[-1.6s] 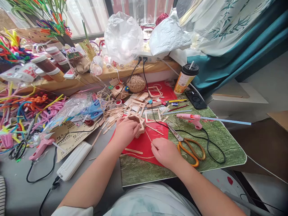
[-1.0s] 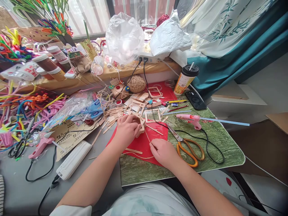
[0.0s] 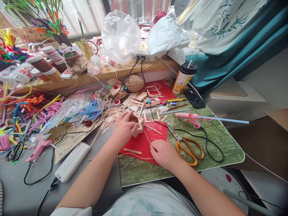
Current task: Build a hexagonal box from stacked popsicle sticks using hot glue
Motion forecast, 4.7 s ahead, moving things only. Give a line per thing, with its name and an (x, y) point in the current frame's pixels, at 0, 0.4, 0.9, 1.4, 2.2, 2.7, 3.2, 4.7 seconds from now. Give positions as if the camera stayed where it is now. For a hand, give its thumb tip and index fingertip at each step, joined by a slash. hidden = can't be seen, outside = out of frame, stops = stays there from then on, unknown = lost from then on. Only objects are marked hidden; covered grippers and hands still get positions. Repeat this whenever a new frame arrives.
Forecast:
hexagonal popsicle stick box: (136, 124) (135, 125) (134, 124) (134, 124) (133, 124) (131, 124) (130, 125) (128, 126)
piece of jute twine: (150, 150) (150, 158) (154, 154) (154, 154) (153, 153) (153, 155) (153, 155) (150, 153)
left hand: (137, 124)/(136, 128) (137, 124)/(136, 127) (136, 124)/(133, 112) (136, 124)/(133, 113) (136, 124)/(132, 112) (135, 125)/(128, 110) (133, 127)/(123, 110) (132, 132)/(122, 116)
right hand: (152, 146)/(155, 153) (149, 142)/(152, 143) (138, 114)/(135, 114) (136, 115)/(133, 114) (134, 116)/(132, 112) (135, 121)/(127, 113) (133, 121)/(128, 114) (132, 122)/(127, 113)

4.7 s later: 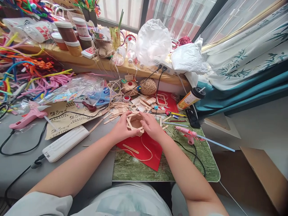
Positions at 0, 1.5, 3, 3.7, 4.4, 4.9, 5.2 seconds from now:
piece of jute twine: (152, 155) (150, 146) (169, 49) (134, 114) (122, 106) (120, 97) (116, 103)
left hand: (139, 131)/(132, 113) (140, 131)/(132, 113) (134, 136)/(133, 111) (130, 126)/(131, 118) (93, 100)/(97, 105) (82, 99)/(87, 102) (72, 95)/(74, 100)
right hand: (141, 121)/(138, 112) (159, 140)/(156, 142) (169, 12)/(167, 57) (140, 113)/(146, 119) (141, 111)/(142, 111) (142, 100)/(145, 103) (135, 104)/(138, 106)

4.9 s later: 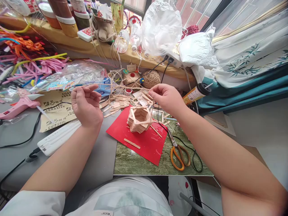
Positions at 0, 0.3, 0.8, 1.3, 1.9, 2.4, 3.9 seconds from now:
piece of jute twine: (125, 88) (120, 95) (108, 101) (132, 109) (147, 110) (153, 74) (145, 131)
left hand: (80, 88)/(86, 92) (67, 83)/(71, 88) (58, 82)/(62, 90) (131, 121)/(134, 119) (136, 128)/(130, 108) (138, 128)/(132, 104) (134, 134)/(135, 110)
right hand: (148, 93)/(151, 96) (140, 97)/(143, 100) (135, 104)/(137, 104) (127, 122)/(121, 100) (150, 110)/(147, 112) (147, 72)/(137, 73) (147, 135)/(144, 132)

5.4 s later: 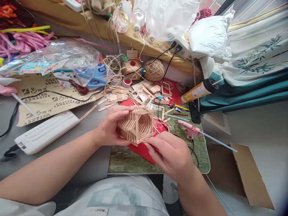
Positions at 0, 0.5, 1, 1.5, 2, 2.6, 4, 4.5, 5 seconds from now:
hexagonal popsicle stick box: (137, 125) (136, 125) (137, 123) (135, 115) stops
piece of jute twine: (154, 128) (157, 122) (153, 132) (155, 123) (166, 136) (163, 147) (153, 131) (152, 142) (151, 150)
orange-handled scissors: (179, 152) (179, 152) (179, 152) (179, 152) (179, 152) (174, 148) (163, 170) (160, 169) (175, 144)
left hand: (132, 142)/(128, 113) (133, 143)/(131, 114) (133, 138)/(133, 108) (131, 129)/(131, 111) (153, 149)/(165, 145) (162, 145)/(157, 145) (153, 144)/(153, 144) (153, 143)/(154, 144) (162, 154)/(162, 153)
right hand: (150, 145)/(146, 144) (149, 143)/(145, 143) (153, 131)/(151, 132) (160, 131)/(158, 132) (158, 145)/(151, 144) (181, 160)/(181, 150) (168, 183)/(151, 170) (159, 172)/(152, 171) (174, 148)/(177, 146)

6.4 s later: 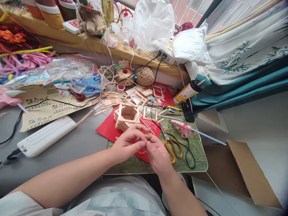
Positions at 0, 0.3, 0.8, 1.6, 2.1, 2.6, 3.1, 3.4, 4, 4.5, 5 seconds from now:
piece of jute twine: (142, 151) (144, 140) (131, 122) (121, 118) (121, 118) (129, 131) (131, 134) (134, 136) (138, 134) (136, 139) (136, 137)
left hand: (145, 144)/(145, 142) (144, 141)/(143, 140) (122, 124)/(121, 119) (120, 122)/(119, 117) (120, 122)/(119, 117) (119, 128)/(117, 106) (119, 127)/(122, 113) (118, 128)/(121, 116) (120, 130)/(123, 117) (119, 129)/(124, 121) (120, 130)/(123, 120)
right hand: (147, 141)/(143, 138) (146, 141)/(145, 141) (145, 127)/(143, 128) (124, 118)/(123, 119) (123, 119)/(122, 121) (124, 121)/(123, 122) (135, 126)/(131, 125) (138, 129)/(136, 128) (141, 130)/(139, 131) (141, 130)/(141, 132) (141, 130)/(140, 129)

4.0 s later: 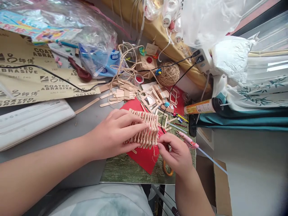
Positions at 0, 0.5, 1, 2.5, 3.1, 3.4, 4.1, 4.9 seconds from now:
piece of jute twine: (156, 149) (150, 152) (151, 152) (155, 139) (157, 134) (157, 134) (155, 142) (156, 139)
left hand: (137, 140)/(148, 127) (138, 142)/(147, 133) (138, 142)/(147, 132) (132, 140)/(145, 130) (132, 140)/(145, 131) (132, 139)/(145, 131) (131, 139)/(145, 129) (135, 137)/(143, 124)
right hand: (160, 145)/(158, 147) (158, 144)/(158, 146) (159, 145)/(158, 143) (154, 149)/(155, 151) (156, 149)/(156, 151) (155, 150)/(154, 151) (156, 148)/(155, 149) (158, 142)/(156, 142)

